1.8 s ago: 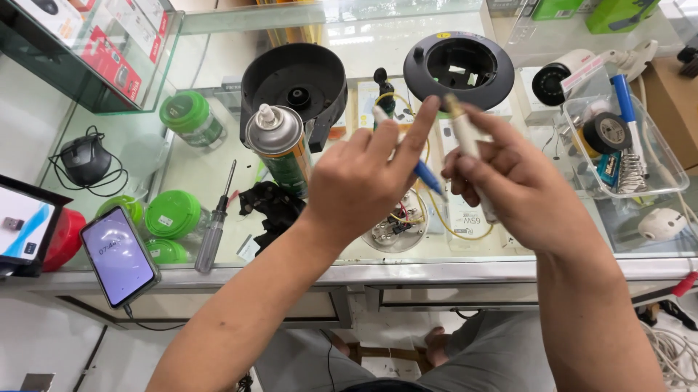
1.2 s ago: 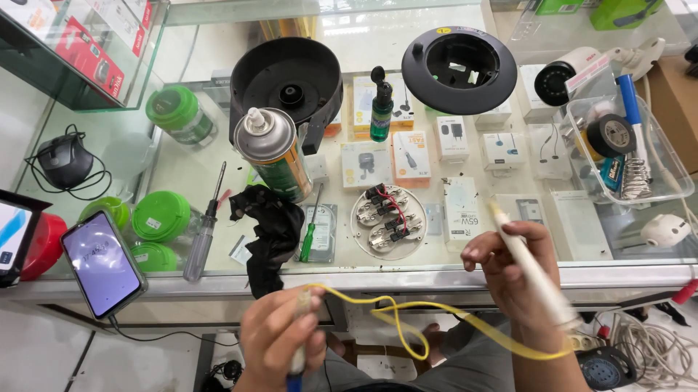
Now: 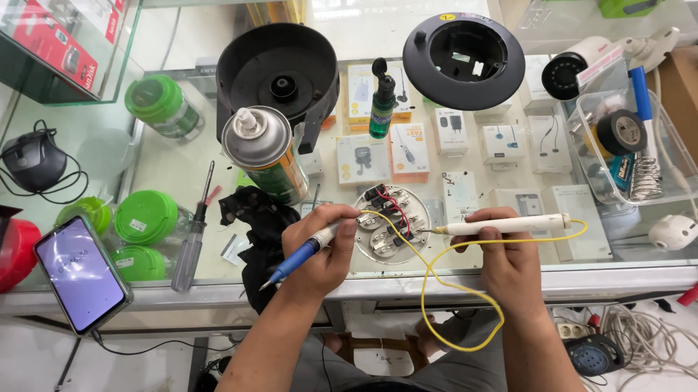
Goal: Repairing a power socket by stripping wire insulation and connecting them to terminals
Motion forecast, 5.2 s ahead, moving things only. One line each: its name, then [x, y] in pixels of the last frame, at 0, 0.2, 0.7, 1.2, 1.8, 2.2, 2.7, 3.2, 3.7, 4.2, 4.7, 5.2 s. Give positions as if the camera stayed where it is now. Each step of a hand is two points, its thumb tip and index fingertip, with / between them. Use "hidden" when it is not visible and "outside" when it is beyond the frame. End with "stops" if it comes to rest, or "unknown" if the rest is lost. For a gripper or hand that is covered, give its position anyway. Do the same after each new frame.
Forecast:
white tube tester probe with yellow lead: [504, 225] [494, 223] [462, 194] [459, 187] [472, 184] stops
blue-tipped tester probe with yellow lead: [309, 247] [307, 250] [305, 226] [306, 207] [344, 251] [335, 259] [321, 289] [328, 236] [327, 216] [328, 219] stops
left hand: [351, 216]/[359, 214] [349, 216]/[357, 216] [344, 215]/[353, 216] [346, 199]/[347, 195] [324, 234]/[350, 199] [349, 263]/[311, 198] [348, 320]/[337, 262] [359, 221]/[351, 205] [357, 198]/[355, 198] stops
right hand: [491, 224]/[470, 219] [481, 224]/[463, 220] [447, 203]/[439, 208] [440, 204]/[432, 205] [436, 209]/[430, 203] stops

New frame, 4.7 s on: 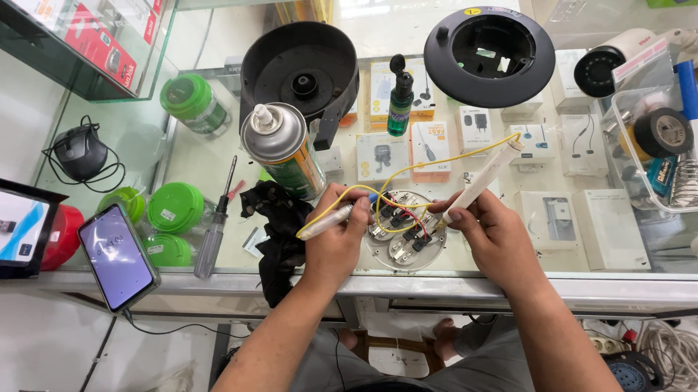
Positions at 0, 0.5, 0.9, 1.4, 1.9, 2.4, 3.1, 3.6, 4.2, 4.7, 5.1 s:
white tube tester probe with yellow lead: [481, 183] [483, 182] [480, 182] [476, 192] [462, 189] [462, 189] [532, 164] [515, 174] [508, 172] [469, 154] [465, 158]
blue-tipped tester probe with yellow lead: [338, 217] [343, 218] [344, 220] [342, 222] [350, 231] [342, 231] [350, 247] [358, 224] [361, 222] [362, 218] [336, 211]
round white socket plate with terminals: [406, 231] [406, 231] [406, 231] [406, 231] [406, 231] [399, 231] [437, 236] [432, 252] [428, 245] [415, 231] [420, 228]
left hand: [367, 199]/[368, 198] [368, 199]/[369, 200] [369, 200]/[370, 200] [374, 202]/[369, 198] [374, 208]/[373, 200] [362, 209]/[363, 203] [366, 224]/[371, 213] [386, 215]/[385, 211] [384, 211]/[381, 205] [373, 215]/[372, 204] [370, 197]/[370, 181]
right hand: [451, 207]/[445, 203] [451, 208]/[444, 203] [450, 208]/[444, 201] [439, 220]/[442, 208] [460, 237]/[457, 214] [430, 252]/[442, 219] [484, 254]/[482, 221] [481, 262]/[479, 231] [471, 252]/[469, 223] [453, 233]/[449, 210] [468, 207]/[473, 183]

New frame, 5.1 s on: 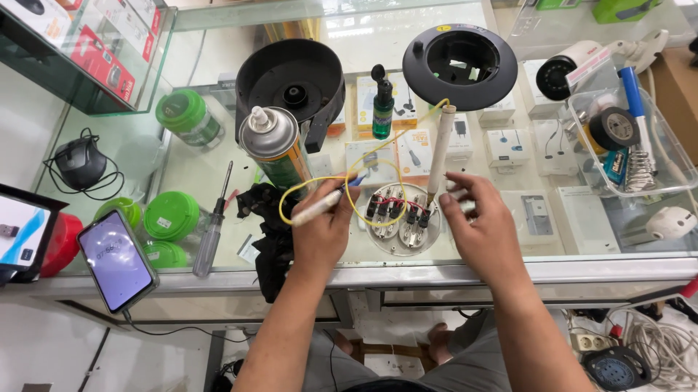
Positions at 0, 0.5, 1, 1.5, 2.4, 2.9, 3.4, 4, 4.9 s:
blue-tipped tester probe with yellow lead: [326, 203] [338, 226] [344, 233] [344, 232] [338, 238] [337, 238] [352, 267] [357, 263] [354, 253]
left hand: [357, 188]/[357, 175] [369, 207]/[367, 200] [369, 210]/[371, 201] [367, 207]/[371, 200] [364, 215]/[367, 211] [365, 214]/[367, 208] [368, 246]/[359, 221] [370, 246]/[362, 235] [369, 238]/[360, 226]
right hand: [445, 195]/[449, 174] [435, 158]/[440, 152] [436, 162]/[442, 159] [427, 178]/[427, 168] [426, 176]/[428, 168] [423, 176]/[427, 168] [426, 178]/[426, 174] [427, 179]/[428, 176] [425, 180]/[423, 184]

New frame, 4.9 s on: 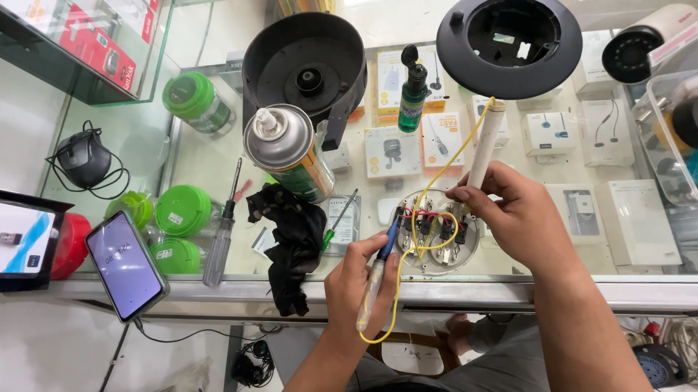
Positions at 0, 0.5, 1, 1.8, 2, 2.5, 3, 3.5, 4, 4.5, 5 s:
white tube tester probe with yellow lead: [482, 155] [478, 154] [478, 155] [479, 152] [478, 153] [481, 154] [480, 153] [483, 179] [499, 177] [510, 165] [507, 167]
blue-tipped tester probe with yellow lead: [376, 274] [370, 272] [326, 199] [375, 260] [376, 277] [380, 275] stops
left hand: [394, 258]/[383, 243] [388, 251]/[382, 239] [363, 210]/[370, 214] [402, 234]/[407, 224] [393, 251]/[400, 231] [396, 252]/[390, 238] stops
right hand: [462, 189]/[458, 192] [460, 190]/[460, 197] [462, 188]/[458, 194] [461, 190]/[460, 196] [460, 190]/[461, 195] [466, 190]/[461, 192] [464, 190]/[460, 195] [468, 202]/[461, 200] [474, 202]/[468, 195] [480, 190]/[477, 188] [482, 191]/[475, 195]

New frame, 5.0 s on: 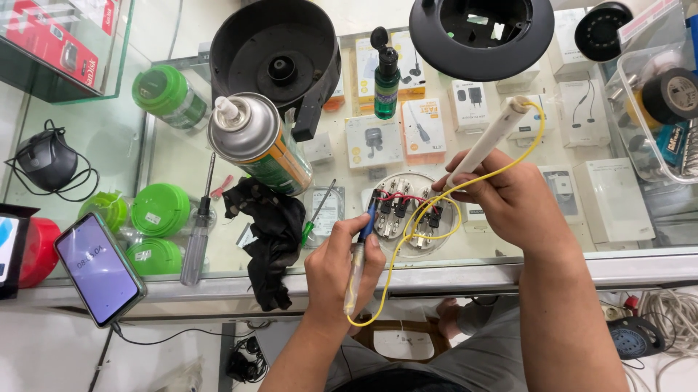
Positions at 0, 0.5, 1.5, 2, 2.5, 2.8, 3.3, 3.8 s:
right hand: [458, 173]/[451, 177] [455, 179]/[447, 180] [458, 176]/[452, 183] [457, 178]/[451, 186] [456, 178]/[452, 185] [452, 182]/[442, 177] [447, 182]/[438, 183] [445, 186]/[436, 188]

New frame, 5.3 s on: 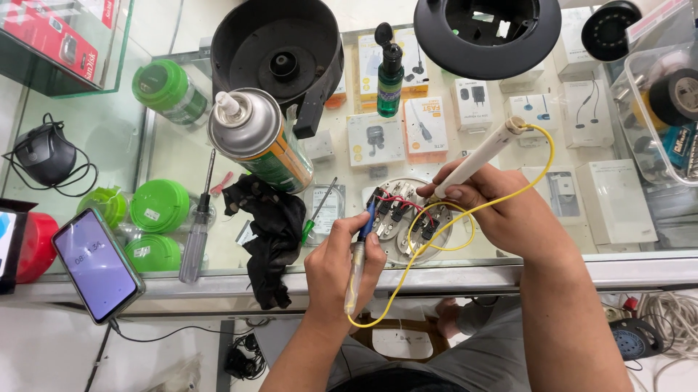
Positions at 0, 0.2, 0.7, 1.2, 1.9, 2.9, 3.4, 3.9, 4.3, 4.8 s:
white tube tester probe with yellow lead: [474, 160] [474, 160] [471, 160] [454, 171] [458, 165] [441, 162] [443, 156] [449, 137] [428, 146] [424, 144]
right hand: [450, 187]/[438, 190] [451, 186]/[438, 188] [446, 188]/[437, 188] [436, 193]/[430, 194] [436, 192]/[433, 189] [423, 185]/[415, 184] [423, 179]/[419, 180] [427, 164]/[418, 157] [411, 170]/[404, 167] [406, 172]/[400, 167]

